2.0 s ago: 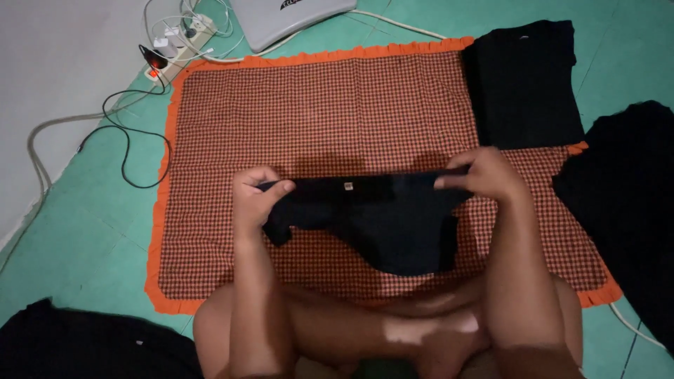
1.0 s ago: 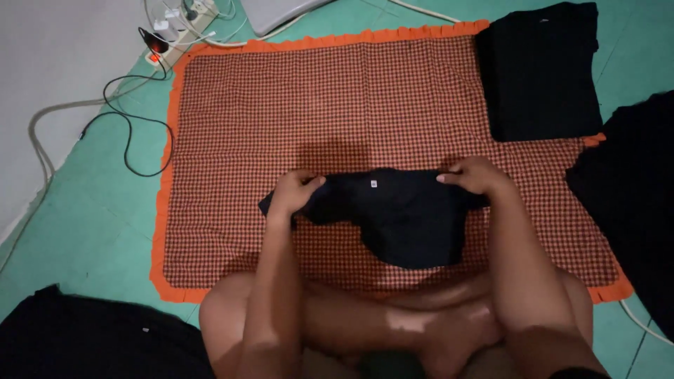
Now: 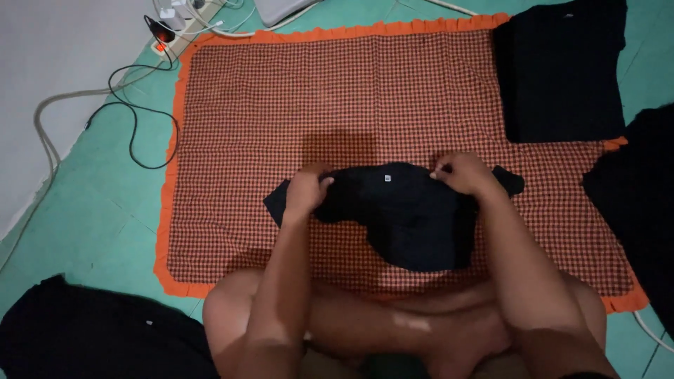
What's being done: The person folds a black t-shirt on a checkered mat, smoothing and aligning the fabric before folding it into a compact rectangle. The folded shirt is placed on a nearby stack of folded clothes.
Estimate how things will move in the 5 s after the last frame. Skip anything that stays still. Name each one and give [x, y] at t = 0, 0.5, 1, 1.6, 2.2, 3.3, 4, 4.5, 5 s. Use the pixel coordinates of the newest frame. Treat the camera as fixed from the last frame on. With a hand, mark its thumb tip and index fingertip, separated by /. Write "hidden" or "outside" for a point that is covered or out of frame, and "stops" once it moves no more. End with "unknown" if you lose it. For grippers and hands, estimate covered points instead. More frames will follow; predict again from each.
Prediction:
left hand: [334, 178]/[331, 170] [364, 167]/[361, 162] [370, 168]/[363, 159] [347, 153]/[350, 161] [379, 171]/[378, 151] [380, 169]/[374, 160] [379, 172]/[375, 164] [378, 179]/[373, 170] [362, 164]/[363, 157]
right hand: [432, 173]/[434, 171] [436, 166]/[440, 165] [390, 167]/[405, 178] [415, 165]/[406, 158] [421, 189]/[406, 182] [397, 170]/[421, 178] [397, 191]/[403, 147] [410, 169]/[412, 168] [420, 170]/[417, 165]

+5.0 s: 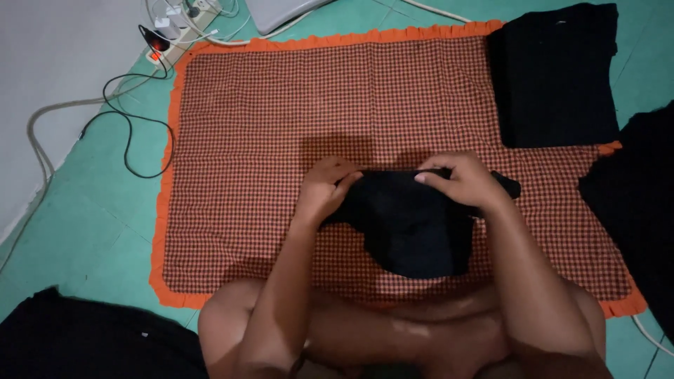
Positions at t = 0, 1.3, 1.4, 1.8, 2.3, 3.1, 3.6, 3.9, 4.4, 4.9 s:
left hand: [359, 173]/[360, 165] [330, 176]/[321, 187] [319, 172]/[318, 171] [324, 158]/[308, 147] [326, 161]/[330, 157] [393, 189]/[391, 187] [371, 179]/[367, 177] [398, 196]/[398, 185] [357, 174]/[356, 176] [356, 172]/[354, 170]
right hand: [417, 179]/[415, 173] [427, 179]/[427, 177] [423, 177]/[424, 175] [419, 179]/[415, 177] [412, 180]/[411, 177] [397, 198]/[397, 194] [408, 189]/[404, 184] [402, 190]/[394, 189] [438, 204]/[440, 192] [421, 209]/[419, 185]

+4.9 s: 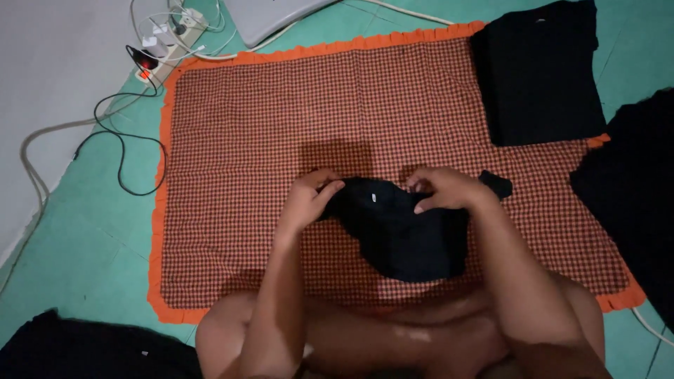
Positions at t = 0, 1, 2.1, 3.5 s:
left hand: [344, 179]/[343, 177] [320, 180]/[332, 172] [323, 166]/[332, 172] [361, 225]/[345, 191]
right hand: [413, 212]/[410, 188] [431, 155]/[431, 157] [420, 177]/[423, 179] [418, 189]/[426, 174]

